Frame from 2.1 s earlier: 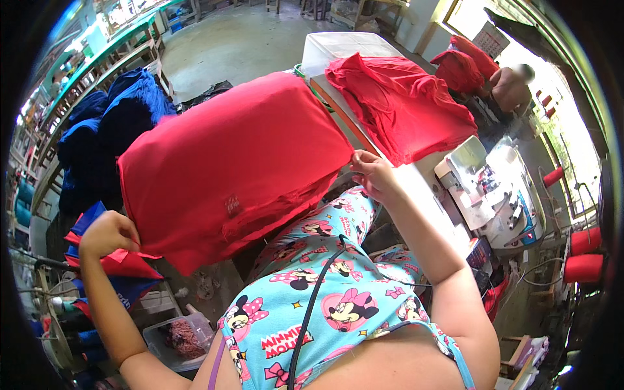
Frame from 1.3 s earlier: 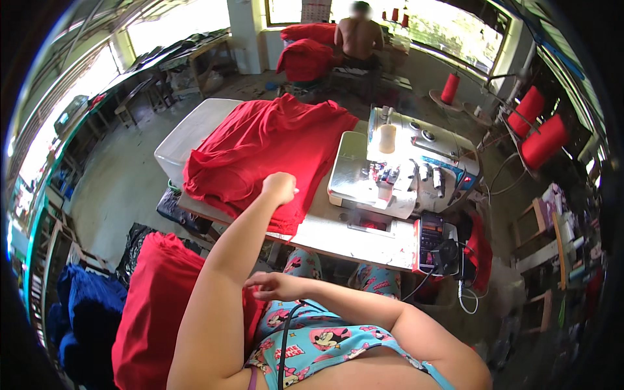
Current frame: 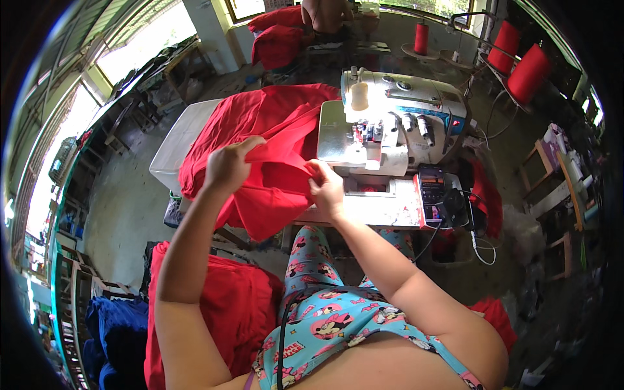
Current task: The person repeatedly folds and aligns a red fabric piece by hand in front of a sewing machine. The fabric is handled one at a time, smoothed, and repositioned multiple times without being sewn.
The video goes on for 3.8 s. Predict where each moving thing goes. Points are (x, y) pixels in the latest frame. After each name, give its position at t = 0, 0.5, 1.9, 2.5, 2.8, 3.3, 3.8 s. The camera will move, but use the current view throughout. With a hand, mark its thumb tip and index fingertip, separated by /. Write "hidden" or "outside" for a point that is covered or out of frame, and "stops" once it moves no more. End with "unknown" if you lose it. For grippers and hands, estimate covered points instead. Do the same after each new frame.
red T-shirt body: (278, 166) (289, 182) (321, 167) stops
small red fabric sleeve piece: hidden hidden (479, 190) (498, 187) (527, 195) (370, 190) (299, 221)
left hand: (246, 155)/(259, 145) (291, 179)/(291, 171) (310, 200)/(314, 192) (315, 209)/(321, 203) (355, 219)/(361, 215) (316, 149)/(322, 138) (277, 167)/(291, 162)
right hand: (308, 179)/(309, 164) (322, 184)/(325, 181) (500, 196)/(499, 197) (521, 187)/(520, 189) (551, 171)/(557, 171) (411, 177)/(413, 171) (303, 191)/(324, 172)

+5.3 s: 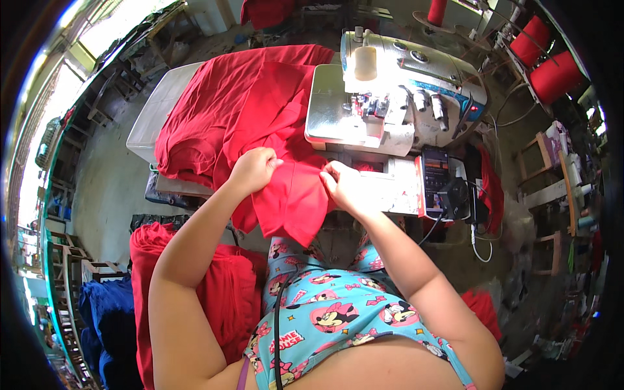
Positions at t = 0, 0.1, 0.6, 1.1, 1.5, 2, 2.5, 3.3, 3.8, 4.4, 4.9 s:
red T-shirt body: (268, 127) (271, 129) (272, 133) (272, 132) (272, 134) (270, 132) (268, 119) (256, 128) (267, 111) stops
small red fabric sleeve piece: (293, 200) (296, 194) (307, 197) (306, 200) (305, 202) (303, 201) (282, 199) (291, 201) (276, 195) (314, 163) (322, 152)
left hand: (280, 164)/(272, 163) (283, 169)/(274, 164) (293, 173)/(285, 169) (290, 175)/(279, 169) (292, 173)/(280, 169) (291, 169)/(281, 166) (243, 174)/(243, 172) (253, 177)/(245, 185) (237, 158)/(237, 155) (343, 118)/(333, 116) (345, 103)/(344, 94)
right hand: (323, 174)/(327, 173) (324, 179)/(329, 177) (330, 184)/(335, 182) (322, 161)/(318, 157) (297, 170)/(309, 168) (302, 170)/(308, 168) (273, 166)/(267, 155) (274, 164)/(274, 154) (263, 154)/(267, 146) (346, 138)/(349, 140) (357, 131)/(358, 136)

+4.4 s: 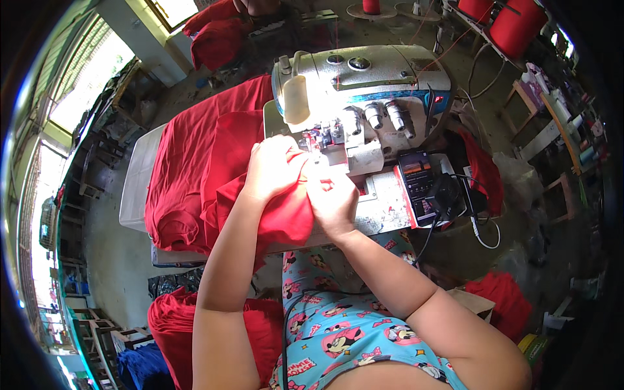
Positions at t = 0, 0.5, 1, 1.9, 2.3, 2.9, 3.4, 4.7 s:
red T-shirt body: (234, 171) (235, 167) (232, 169) (227, 180) (225, 183) (223, 185) (226, 189) (228, 188)
small red fabric sleeve piece: (288, 210) (293, 194) (297, 191) (296, 183) (296, 186) (281, 203) (300, 196) (305, 165)
left hand: (302, 155)/(292, 156) (301, 136)/(299, 127) (308, 136)/(307, 118) (276, 154)/(274, 136) (277, 156)/(277, 140) (283, 157)/(281, 138) (297, 157)/(290, 144) (292, 160)/(283, 148)
right hand: (310, 175)/(315, 175) (321, 162)/(324, 167) (328, 155)/(329, 157) (323, 189)/(319, 182) (323, 204)/(319, 196) (285, 207)/(289, 200) (339, 188)/(322, 188) (311, 158)/(301, 149)

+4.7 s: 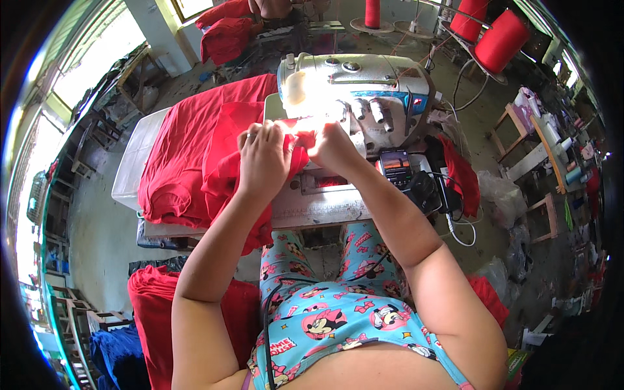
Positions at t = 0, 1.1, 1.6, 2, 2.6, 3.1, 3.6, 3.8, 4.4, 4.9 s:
red T-shirt body: (226, 161) (220, 168) (241, 181) (256, 198) (224, 158) (226, 158) (222, 153) (222, 154) (223, 150) (230, 136)
small red fabric sleeve piece: (296, 148) (289, 151) (283, 157) (270, 146) (298, 176) (280, 129) (276, 129) (284, 141) (291, 158) (288, 191)
left hand: (285, 143)/(279, 131) (284, 178)/(280, 168) (269, 128)/(277, 129) (259, 158)/(246, 121) (289, 160)/(285, 146) (319, 224)/(314, 212) (292, 221)/(289, 212) (294, 223)/(295, 220) (275, 213)/(266, 202) (273, 211)/(265, 197)
right hand: (302, 143)/(295, 135) (324, 165)/(314, 153) (307, 147)/(297, 132) (273, 141)/(284, 128) (289, 160)/(295, 178) (292, 112)/(288, 108) (296, 109)/(290, 115) (296, 152)/(291, 138) (296, 172)/(288, 161) (276, 181)/(276, 186)

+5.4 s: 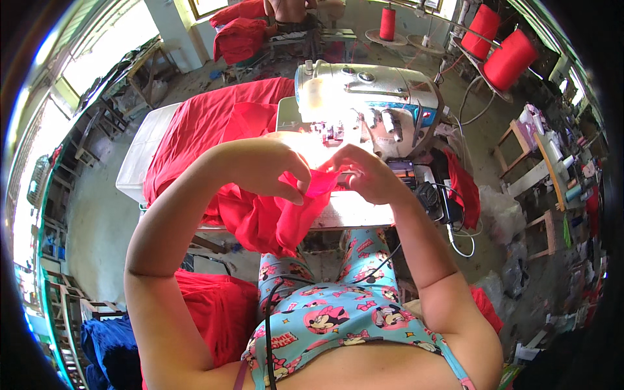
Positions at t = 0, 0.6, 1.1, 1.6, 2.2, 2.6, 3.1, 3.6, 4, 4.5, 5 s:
red T-shirt body: (249, 200) (252, 210) (256, 210) (252, 216) (240, 164) (241, 198) (231, 141) (239, 159) (245, 152) (246, 161) (228, 166)
small red fabric sleeve piece: (307, 200) (305, 202) (309, 201) (303, 202) (308, 212) (299, 152) (290, 154) (293, 159) (296, 139) (303, 154) (296, 147)
left hand: (299, 205)/(299, 195) (287, 199)/(292, 187) (295, 189)/(284, 174) (289, 181)/(290, 173) (312, 192)/(305, 189) (285, 162)/(276, 163) (284, 186)/(272, 186) (308, 211)/(300, 209) (318, 173)/(313, 169) (319, 188)/(316, 184) (274, 134)/(271, 131)
right hand: (333, 179)/(325, 166) (324, 197)/(325, 185) (336, 188)/(344, 184) (333, 189)/(341, 189) (325, 184)/(330, 170) (276, 223)/(274, 212) (318, 166)/(329, 146) (322, 204)/(315, 195) (326, 171)/(319, 161) (281, 201)/(289, 195) (297, 215)/(293, 192)

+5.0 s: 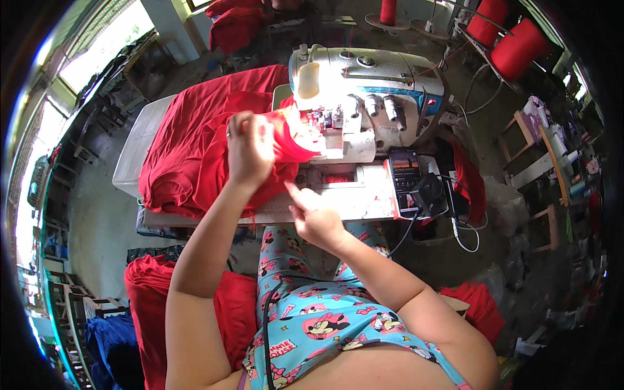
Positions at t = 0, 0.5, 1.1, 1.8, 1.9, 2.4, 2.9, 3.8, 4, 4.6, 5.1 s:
red T-shirt body: (219, 161) (245, 188) (236, 156) (237, 194) (238, 194) (234, 141) (231, 142) (234, 147) (240, 162) (243, 153) (237, 136)
small red fabric sleeve piece: (291, 138) (283, 150) (297, 156) (277, 147) (276, 147) (284, 146) (292, 151) (294, 148) (296, 163) (288, 127) (292, 132)
left hand: (267, 126)/(264, 122) (250, 144)/(254, 136) (289, 222)/(289, 215) (250, 177)/(247, 164) (251, 174)/(250, 163) (269, 187)/(269, 184) (281, 193)/(285, 193) (310, 194)/(297, 194) (314, 221)/(305, 223) (317, 155)/(313, 154) (297, 141)/(295, 125)
right hand: (294, 209)/(289, 186) (312, 191)/(308, 175) (265, 210)/(265, 202) (281, 174)/(283, 166) (283, 174)/(285, 167) (301, 170)/(295, 160) (291, 188)/(290, 171) (324, 177)/(314, 163) (320, 212)/(311, 199) (327, 181)/(332, 165) (309, 135)/(302, 126)

